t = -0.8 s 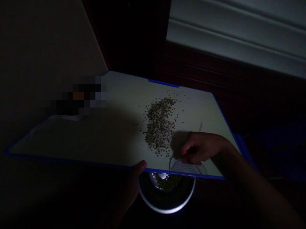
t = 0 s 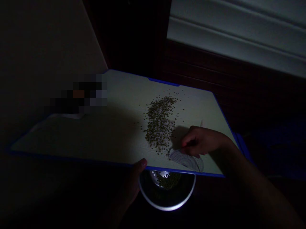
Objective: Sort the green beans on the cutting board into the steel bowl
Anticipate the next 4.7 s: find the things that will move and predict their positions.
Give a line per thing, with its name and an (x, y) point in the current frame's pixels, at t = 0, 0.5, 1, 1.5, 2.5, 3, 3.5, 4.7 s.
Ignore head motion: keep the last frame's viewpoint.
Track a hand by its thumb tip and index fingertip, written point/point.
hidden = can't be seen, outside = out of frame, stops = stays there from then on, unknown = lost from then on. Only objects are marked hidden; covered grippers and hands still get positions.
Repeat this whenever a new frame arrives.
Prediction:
clear plastic protractor: (186, 161) (184, 165) (183, 161) (183, 160) (182, 166) (186, 161) (190, 137) (187, 142)
right hand: (182, 155)/(190, 158) (183, 161)/(192, 162) (181, 155)/(190, 158) (180, 153)/(191, 157) (179, 164)/(187, 164) (186, 154)/(193, 157) (192, 132)/(196, 137) (184, 133)/(191, 138)

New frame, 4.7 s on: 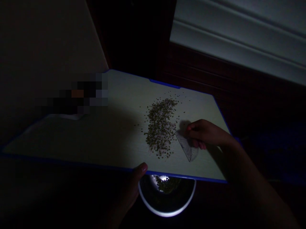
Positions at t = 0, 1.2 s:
clear plastic protractor: (188, 146) (204, 99)
right hand: (185, 137)/(193, 142) (208, 104)/(209, 98)

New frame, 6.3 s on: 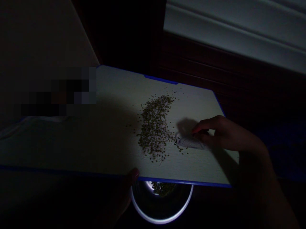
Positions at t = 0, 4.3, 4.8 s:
clear plastic protractor: (190, 141) (184, 163) (180, 171)
right hand: (198, 139)/(191, 139) (186, 157)/(188, 161) (183, 165)/(183, 166)

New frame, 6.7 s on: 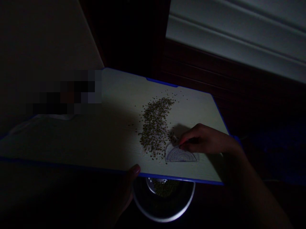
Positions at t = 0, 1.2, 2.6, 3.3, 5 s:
clear plastic protractor: (182, 153) (184, 147) (178, 167) (178, 154) (172, 166)
right hand: (183, 150)/(179, 152) (186, 142)/(184, 144) (182, 164)/(181, 165) (180, 149)/(177, 150) (175, 161)/(170, 161)

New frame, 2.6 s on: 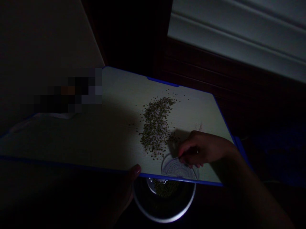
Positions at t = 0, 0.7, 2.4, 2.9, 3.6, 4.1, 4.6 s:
clear plastic protractor: (179, 168) (179, 154) (174, 166) (184, 152) (180, 160) (178, 166) (185, 154)
right hand: (183, 165)/(183, 165) (181, 150)/(178, 150) (176, 161)/(171, 162) (185, 149)/(185, 151) (182, 156)/(178, 157) (182, 163)/(178, 164) (188, 148)/(192, 152)

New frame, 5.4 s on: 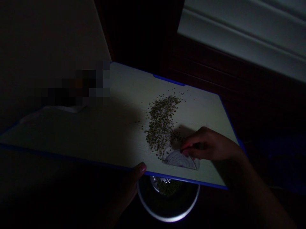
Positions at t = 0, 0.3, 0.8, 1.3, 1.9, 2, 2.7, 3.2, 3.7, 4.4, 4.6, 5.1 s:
clear plastic protractor: (181, 159) (183, 156) (181, 162) (184, 161) (184, 162) (184, 162) (183, 163) (182, 163) (176, 164) (170, 168) (174, 162) (175, 158)
left hand: (143, 163)/(151, 159) (144, 163)/(151, 159) (144, 162)/(152, 159) (143, 163)/(151, 159) (144, 164)/(150, 162) (143, 163)/(150, 163) (144, 162)/(150, 161) (144, 163)/(153, 160) (144, 163)/(152, 159) (146, 163)/(152, 169) (143, 163)/(148, 164) (144, 164)/(152, 160)
right hand: (184, 156)/(182, 156) (185, 153)/(183, 153) (184, 159)/(180, 158) (187, 157)/(184, 159) (186, 159)/(183, 160) (186, 159)/(182, 161) (185, 160)/(183, 161) (184, 160)/(182, 162) (179, 162)/(177, 162) (172, 167)/(170, 167) (177, 160)/(175, 161) (178, 156)/(176, 157)

